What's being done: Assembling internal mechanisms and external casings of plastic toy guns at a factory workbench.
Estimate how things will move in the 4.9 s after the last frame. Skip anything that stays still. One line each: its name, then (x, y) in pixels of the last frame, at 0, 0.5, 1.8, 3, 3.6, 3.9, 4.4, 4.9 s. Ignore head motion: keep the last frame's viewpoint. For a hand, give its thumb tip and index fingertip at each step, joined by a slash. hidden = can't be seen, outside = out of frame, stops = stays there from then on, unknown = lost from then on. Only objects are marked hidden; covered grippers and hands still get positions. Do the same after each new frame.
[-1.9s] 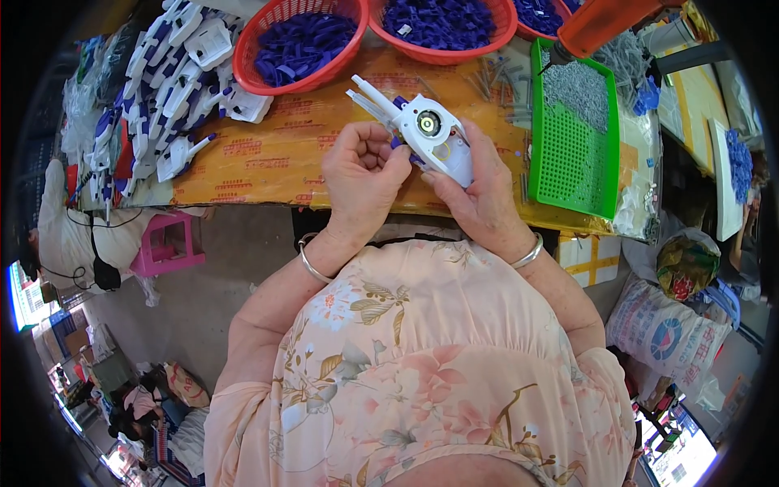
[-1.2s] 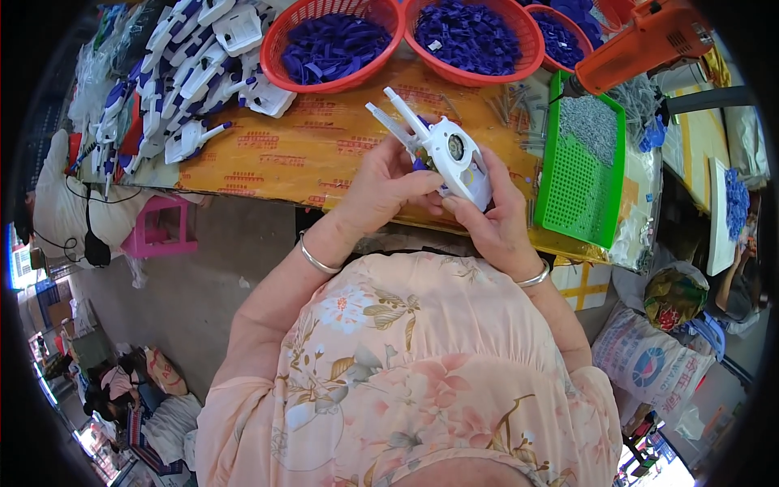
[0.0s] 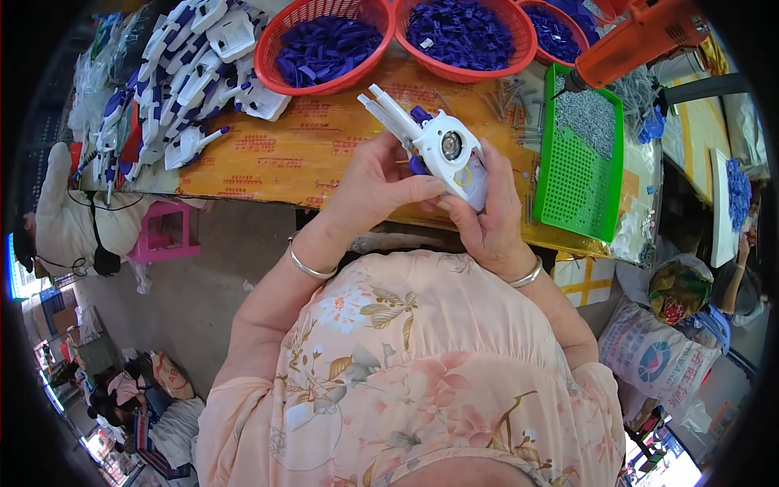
left hand: (439, 181)/(434, 134) (411, 155)/(399, 131) (421, 167)/(422, 145) (417, 166)/(422, 150) (420, 169)/(420, 144) (418, 170)/(397, 129) (419, 162)/(423, 131) (417, 173)/(425, 138)

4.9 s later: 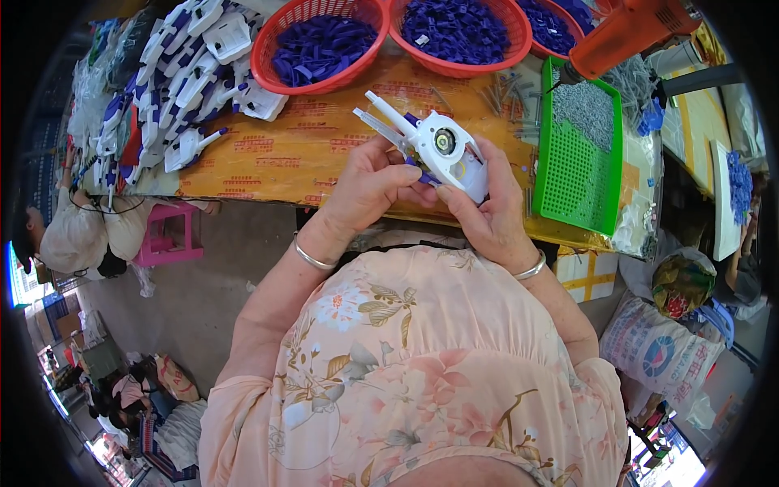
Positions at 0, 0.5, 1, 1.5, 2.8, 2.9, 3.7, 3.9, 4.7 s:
white plastic toy casing with antenna: (447, 153) (445, 158) (445, 163) (444, 165) (430, 169) (428, 166) (415, 148) (440, 161) (436, 149)
left hand: (414, 169)/(422, 134) (416, 174)/(419, 125) (420, 179)/(422, 126) (420, 181)/(424, 128) (412, 192)/(410, 132) (407, 191)/(406, 130) (386, 179)/(387, 130) (420, 187)/(427, 151) (426, 193)/(433, 169)
right hand: (446, 191)/(476, 139) (448, 197)/(477, 140) (448, 198)/(477, 145) (449, 203)/(476, 146) (457, 201)/(471, 151) (460, 196)/(467, 153) (454, 191)/(454, 156) (466, 167)/(489, 118) (464, 134)/(457, 119)

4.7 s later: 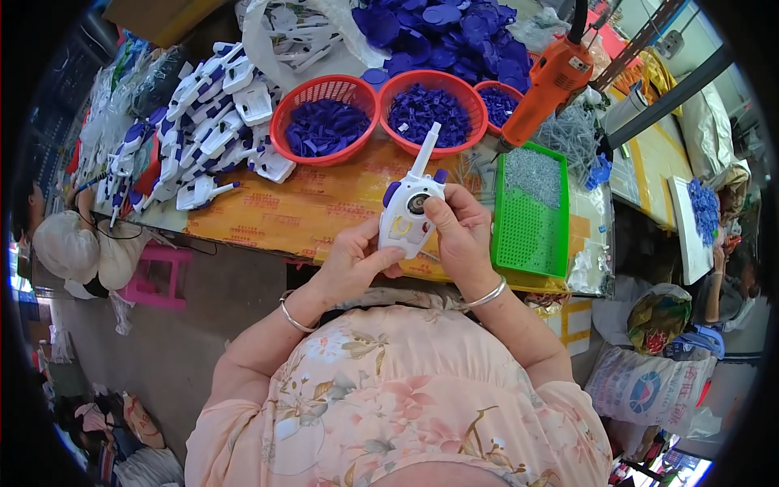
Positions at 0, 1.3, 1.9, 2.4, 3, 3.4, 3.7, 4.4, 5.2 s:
white plastic toy casing with antenna: (409, 215) (375, 237) (380, 237) (388, 233) (404, 225) (404, 223) (405, 204) (389, 212) (372, 239)
round blue plastic cover: hidden hidden (424, 47) (379, 180) (419, 216) (410, 224) (408, 205) (388, 210) (372, 240)
left hand: (401, 252)/(407, 233) (362, 196)/(367, 205) (372, 198)/(374, 210) (368, 189)/(372, 202) (387, 190)/(390, 205) (387, 190)/(390, 200) (375, 180)/(382, 178) (389, 215)/(390, 197) (369, 216)/(383, 217)
right hand: (430, 202)/(425, 191) (401, 70)/(406, 67) (419, 44)/(423, 39) (416, 187)/(391, 167) (412, 238)/(434, 195) (410, 250)/(417, 208) (403, 240)/(411, 195) (454, 263)/(467, 238) (489, 126)/(483, 116)

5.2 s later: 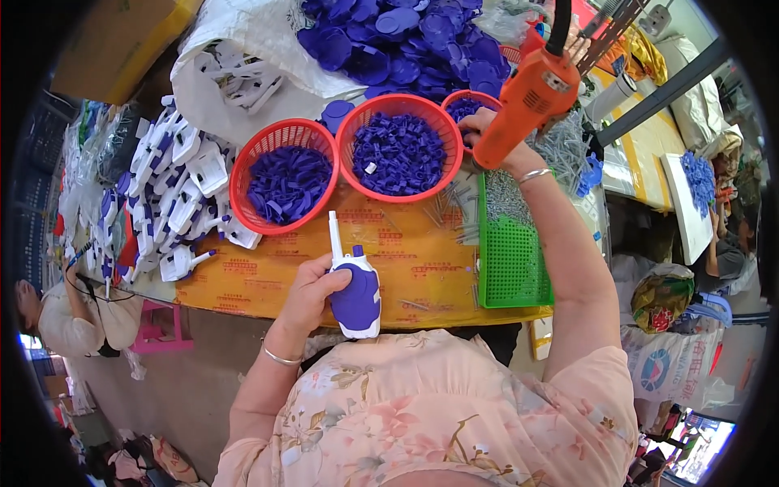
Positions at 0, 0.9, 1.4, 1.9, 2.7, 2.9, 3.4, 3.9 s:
white plastic toy casing with antenna: (355, 295) (381, 319) (373, 329) stops
round blue plastic cover: (355, 296) (380, 323) (371, 332) stops
small blue antenna cap: hidden (422, 248) (413, 241) (407, 242) stops
left hand: (347, 273)/(363, 269) (391, 269)/(404, 272) (390, 271)/(400, 274) (396, 276)/(405, 279) (403, 269)/(412, 269) (404, 270)/(411, 270) (392, 262)/(398, 266) (401, 268)/(404, 268)
right hand: (468, 137)/(460, 127) (427, 251)/(417, 241) (421, 242)/(411, 233) (413, 242)/(405, 239) (413, 244)/(406, 245) (414, 246)/(407, 245) (411, 248)/(411, 251) (413, 246)/(401, 242)

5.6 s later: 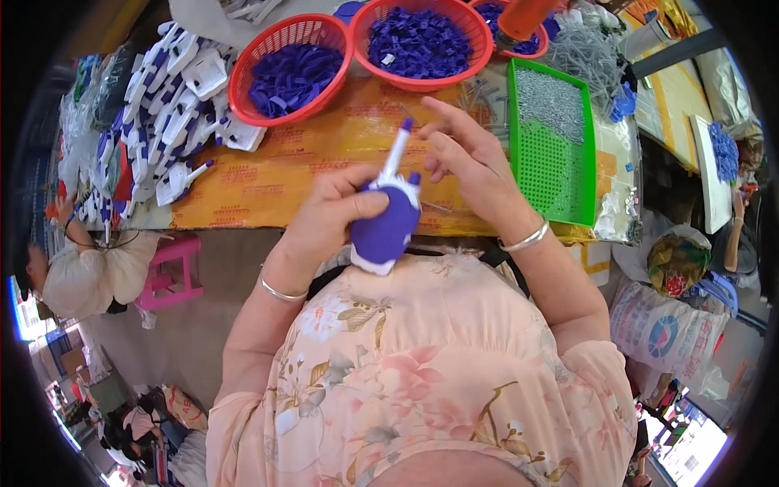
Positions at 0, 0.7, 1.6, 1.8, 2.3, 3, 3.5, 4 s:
white plastic toy casing with antenna: (386, 224) (390, 165) (392, 161) (256, 139) (169, 95) (176, 58) stops
round blue plastic cover: (385, 225) (396, 153) (403, 157) (263, 133) hidden hidden hidden hidden
small blue antenna cap: (408, 124) (340, 74) (416, 51) (230, 37) (171, 23) hidden hidden hidden
left hand: (385, 198)/(402, 182) (352, 161)/(362, 127) (391, 210)/(388, 177) (281, 183)/(264, 151) (181, 116)/(165, 105) (189, 76)/(184, 61) (304, 413)/(317, 402) (318, 409)/(339, 387)
right hand: (435, 133)/(423, 112) (436, 174)/(405, 178) (413, 172)/(404, 144) (401, 186)/(393, 150) (429, 192)/(425, 184) (425, 190)/(422, 181) stops

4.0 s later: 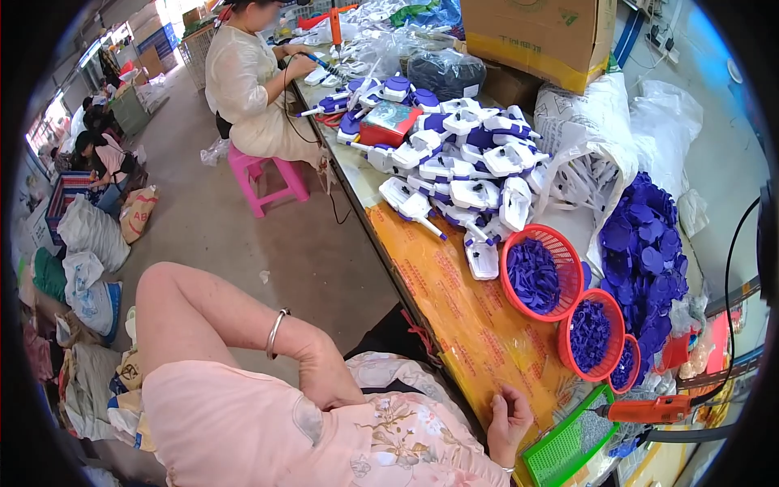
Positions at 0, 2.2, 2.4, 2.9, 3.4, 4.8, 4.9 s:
left hand: (313, 436)/(342, 440) (315, 424)/(317, 421) (315, 423)/(318, 419) (310, 420)/(321, 414) stops

